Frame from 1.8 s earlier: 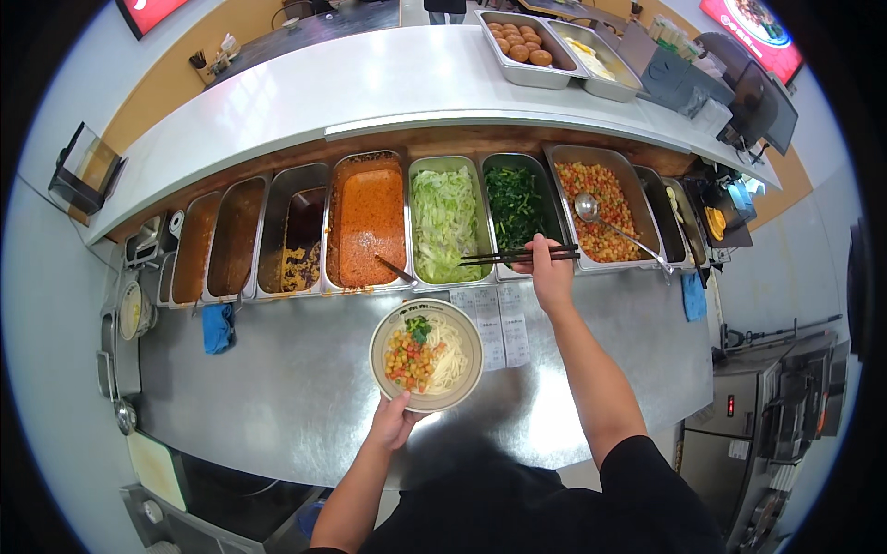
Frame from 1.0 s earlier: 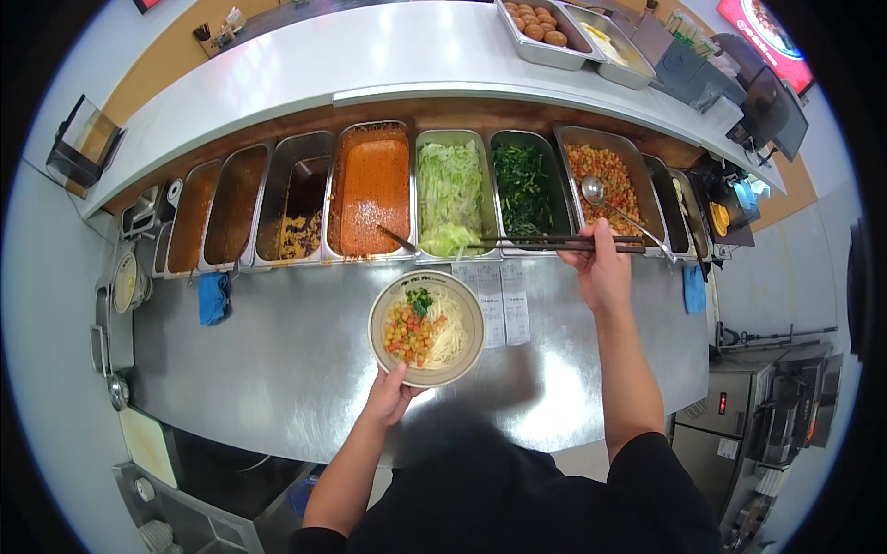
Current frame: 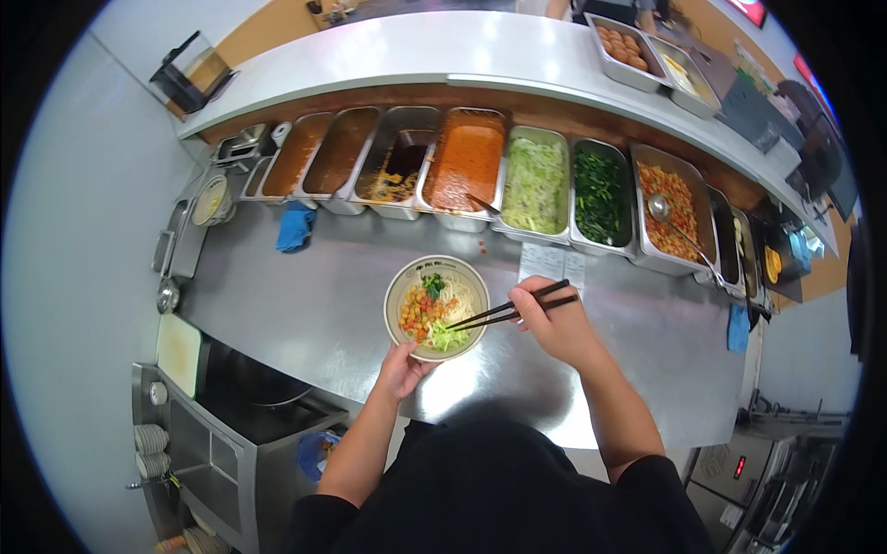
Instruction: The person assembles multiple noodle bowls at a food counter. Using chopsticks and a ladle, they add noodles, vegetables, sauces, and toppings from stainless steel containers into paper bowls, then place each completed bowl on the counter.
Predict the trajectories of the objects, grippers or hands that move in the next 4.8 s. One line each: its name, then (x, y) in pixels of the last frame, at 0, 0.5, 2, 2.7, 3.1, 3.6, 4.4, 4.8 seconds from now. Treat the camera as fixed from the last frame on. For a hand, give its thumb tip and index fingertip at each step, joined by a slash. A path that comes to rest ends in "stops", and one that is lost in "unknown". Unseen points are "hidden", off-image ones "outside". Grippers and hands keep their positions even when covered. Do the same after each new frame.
noodle bowl with greens and toppings: (437, 307) (374, 300) (346, 252) stops
black chopsticks: (513, 306) (385, 282) (375, 242) (374, 304) (385, 309) (406, 196) (369, 276) (371, 283)
steel brown-sauce ladle: hidden (301, 199) (322, 188) (309, 249) (321, 246) (331, 178) (320, 224) (323, 215)
bunch of shredded lettuce: (446, 335) (395, 324) (369, 240) stops
left hand: (416, 342)/(422, 327) (356, 332)/(358, 313) (322, 274)/(341, 269) (331, 276)/(342, 268) stops
right hand: (516, 295)/(515, 303) (399, 260)/(399, 273) (357, 205)/(361, 213) (349, 306)/(357, 302) (360, 307)/(366, 306) (358, 207)/(371, 204) (357, 273)/(365, 279) (359, 257)/(363, 272)

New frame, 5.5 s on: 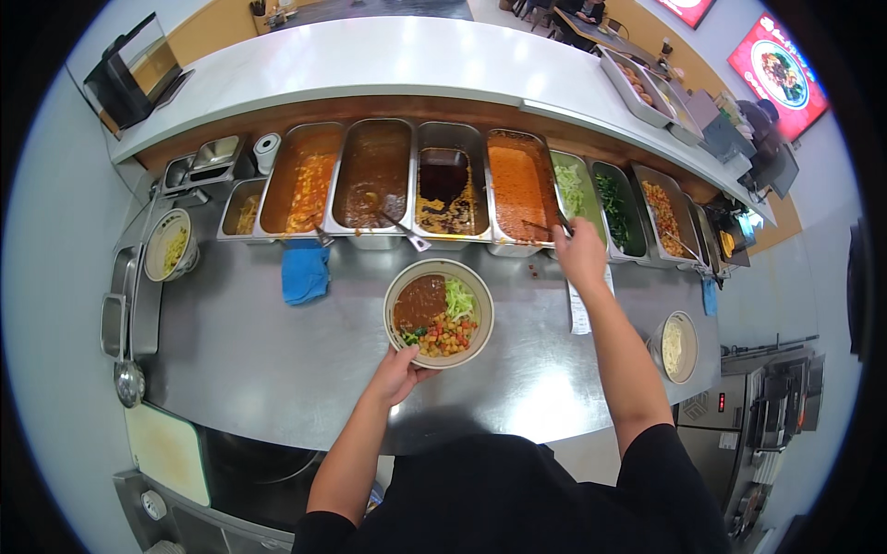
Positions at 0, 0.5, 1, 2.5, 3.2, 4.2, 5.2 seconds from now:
noodle bowl with greens and toppings: (438, 313) (492, 300) (499, 298) (507, 295) (506, 295) (511, 295) (485, 366)
black chopsticks: (568, 229) (531, 208) (595, 276) (617, 340) (608, 363) (609, 325) (685, 389)
steel chili-sauce ladle: (543, 229) (527, 214) (549, 239) (562, 293) (552, 320) (565, 250) (550, 230)
bunch of shredded lettuce: (459, 298) (514, 289) (519, 285) (528, 285) (526, 280) (531, 280) (502, 344)
left hand: (416, 346)/(418, 328) (474, 331)/(478, 322) (482, 325)/(490, 320) (487, 320)/(492, 315) (489, 320)/(487, 311) (494, 320)/(492, 310) (478, 411)/(477, 391)
right hand: (551, 230)/(564, 232) (536, 225)/(537, 220) (567, 245)/(575, 248) (598, 322)/(603, 328) (583, 363)/(590, 360) (600, 285)/(603, 293) (688, 352)/(683, 349)

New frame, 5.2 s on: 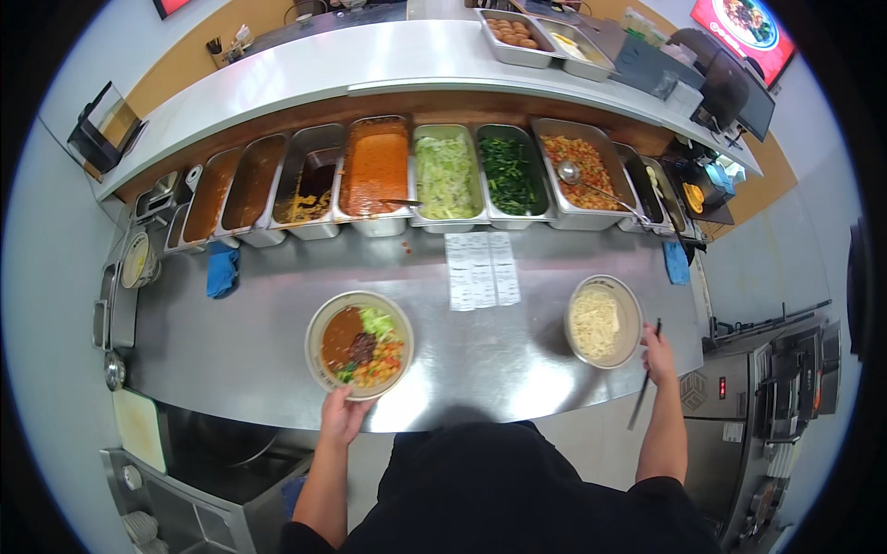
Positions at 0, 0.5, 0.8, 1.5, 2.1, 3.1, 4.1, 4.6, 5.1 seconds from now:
noodle bowl with greens and toppings: (359, 345) (443, 378) (580, 329) (580, 308) (567, 297) (589, 287) (576, 254) (480, 36) (483, 47)
black chopsticks: (646, 375) (593, 352) (671, 321) (694, 286) (683, 200) (650, 296) (688, 281) (681, 306) (670, 279)
bowl of pale noodles: (604, 321) (495, 337) stops
bunch of shredded lettuce: (377, 323) (462, 341) (603, 306) (598, 295) (582, 285) (603, 274) (596, 238) (499, 26) (504, 38)
braised egg half: hidden hidden hidden hidden (672, 190) (612, 290) (569, 286) (466, 64) (463, 78)
left hand: (348, 388)/(356, 370) (438, 442)/(437, 412) (559, 378)/(554, 353) (565, 335)/(561, 323) (558, 320)/(558, 317) (576, 305)/(577, 306) (561, 289)/(558, 278) (469, 57)/(465, 56) (481, 70)/(466, 66)
right hand: (646, 329)/(641, 326) (576, 320)/(570, 317) (678, 304)/(666, 307) (704, 279)/(696, 278) (684, 202)/(685, 198) (673, 280)/(666, 288) (721, 285)/(713, 288) (714, 302)/(704, 309) (660, 245)/(661, 247)

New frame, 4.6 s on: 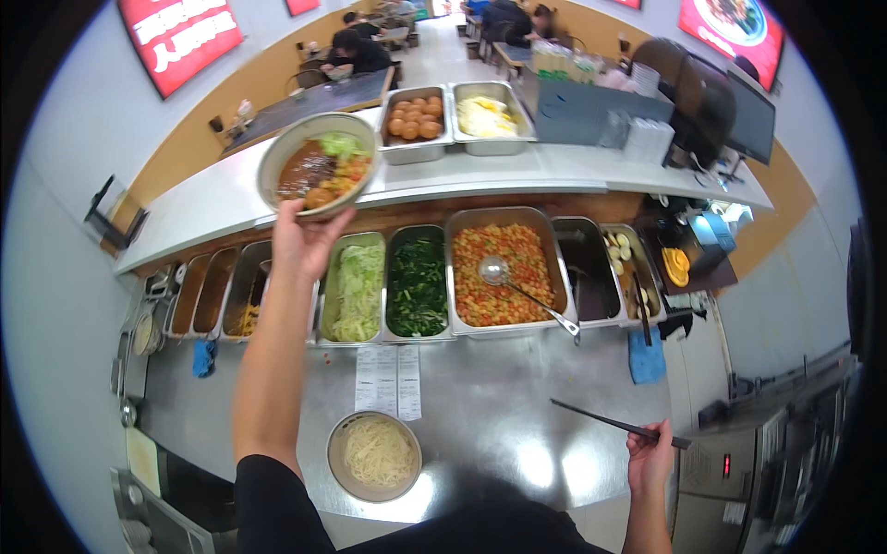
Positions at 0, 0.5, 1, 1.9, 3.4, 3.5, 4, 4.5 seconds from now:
noodle bowl with greens and toppings: (319, 166) (307, 188) (459, 406) (569, 387) (395, 285) (343, 224) (307, 146) (307, 147)
black chopsticks: (621, 424) (620, 383) (618, 312) (639, 303) (639, 349) (634, 348) (631, 420) (616, 412)
steel dark-sauce ladle: (577, 298) (577, 298) (597, 294) (615, 292) (604, 300) (600, 299) (601, 323) (601, 323)
bunch of shredded lettuce: (340, 145) (338, 163) (490, 388) (591, 378) (431, 264) (376, 203) (326, 136) hidden
braised egg half: (317, 198) (304, 223) (444, 442) (557, 414) (389, 331) (340, 263) hidden hidden
left hand: (299, 203)/(316, 190) (291, 227)/(305, 209) (422, 452)/(435, 429) (547, 419)/(551, 405) (371, 341)/(389, 316) (327, 269)/(344, 248) (299, 162)/(310, 163) (288, 177)/(310, 184)
right hand: (669, 417)/(653, 426) (608, 344)/(615, 343) (598, 310)/(602, 313) (632, 314)/(633, 321) (624, 317)/(621, 326) (620, 319)/(617, 326) (635, 375)/(631, 378) (611, 373)/(611, 375)

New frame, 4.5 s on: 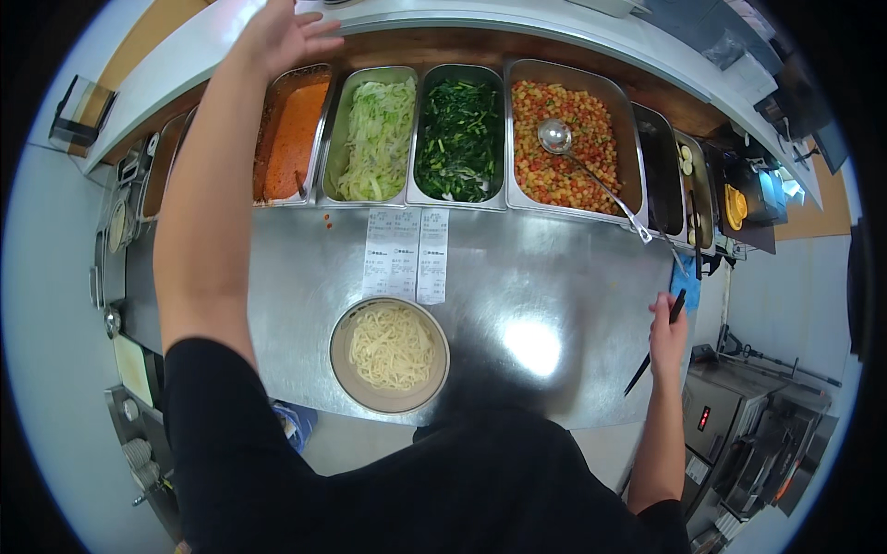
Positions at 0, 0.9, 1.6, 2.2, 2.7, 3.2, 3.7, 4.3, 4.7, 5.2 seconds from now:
black chopsticks: (656, 342) (627, 236) (631, 263) (665, 244) (693, 241) (705, 288) (707, 283) (690, 253) (712, 308) (711, 365)
bowl of pale noodles: (389, 355) (469, 344) (540, 282) (621, 298) (648, 286) stops
steel dark-sauce ladle: (672, 249) (672, 249) (672, 249) (657, 214) (671, 215) (686, 217) (683, 220) (674, 225) (695, 234) (686, 291)
left hand: outside (423, 362)/(438, 352) (491, 306)/(502, 293) (562, 313)/(565, 297) (592, 299)/(592, 283) (589, 296)/(586, 278) (589, 294)/(586, 278) (586, 292)/(590, 284) stops
right hand: (663, 299)/(659, 298) (600, 189)/(601, 198) (601, 220)/(604, 238) (650, 234)/(651, 243) (680, 242)/(680, 249) (692, 249)/(699, 255) (689, 257)/(690, 264) (681, 256)/(682, 261) (702, 270)/(705, 276) (700, 333)/(698, 341)

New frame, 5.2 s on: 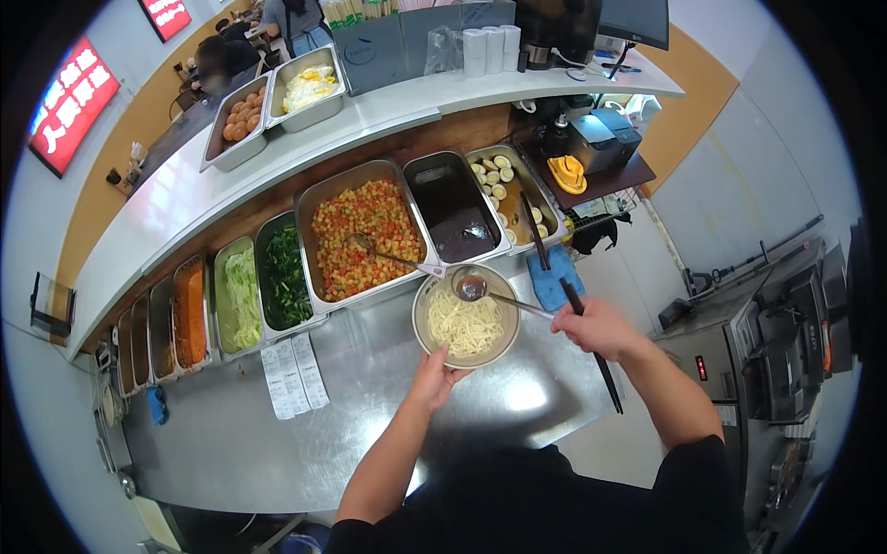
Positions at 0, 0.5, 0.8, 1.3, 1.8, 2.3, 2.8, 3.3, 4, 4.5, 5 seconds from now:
black chopsticks: (592, 345) (584, 354) (590, 328) (545, 292) (448, 265) (405, 246) (450, 314) (483, 357) (477, 409) (459, 329) (429, 318)
bowl of pale noodles: (466, 317) (466, 317) (467, 320) (403, 348) (380, 345) (383, 343) (380, 345) (378, 344) (377, 345) (373, 351) (358, 380)
steel dark-sauce ladle: (504, 299) (504, 307) (508, 264) (483, 247) (504, 242) stops
steel vegetable ladle: (396, 258) (396, 258) (396, 258) (396, 258) (393, 258) (373, 213) (382, 263) (374, 311) (367, 378) (370, 284) (354, 263)
left hand: (444, 343)/(452, 334) (445, 343)/(450, 332) (443, 349)/(446, 334) (386, 381)/(395, 367) (363, 379)/(370, 365) (366, 377)/(371, 363) (361, 374)/(370, 361) (368, 381)/(370, 364) (369, 380)/(369, 362) (368, 390)/(362, 368) (351, 419)/(351, 398)
right hand: (555, 324)/(560, 332) (549, 338)/(555, 347) (557, 293)/(558, 302) (512, 261)/(517, 269) (424, 271)/(449, 261) (408, 257)/(410, 256) (407, 272)/(408, 278) (445, 333)/(444, 339) (446, 413)/(448, 409) (420, 299)/(426, 313) (437, 281)/(434, 304)

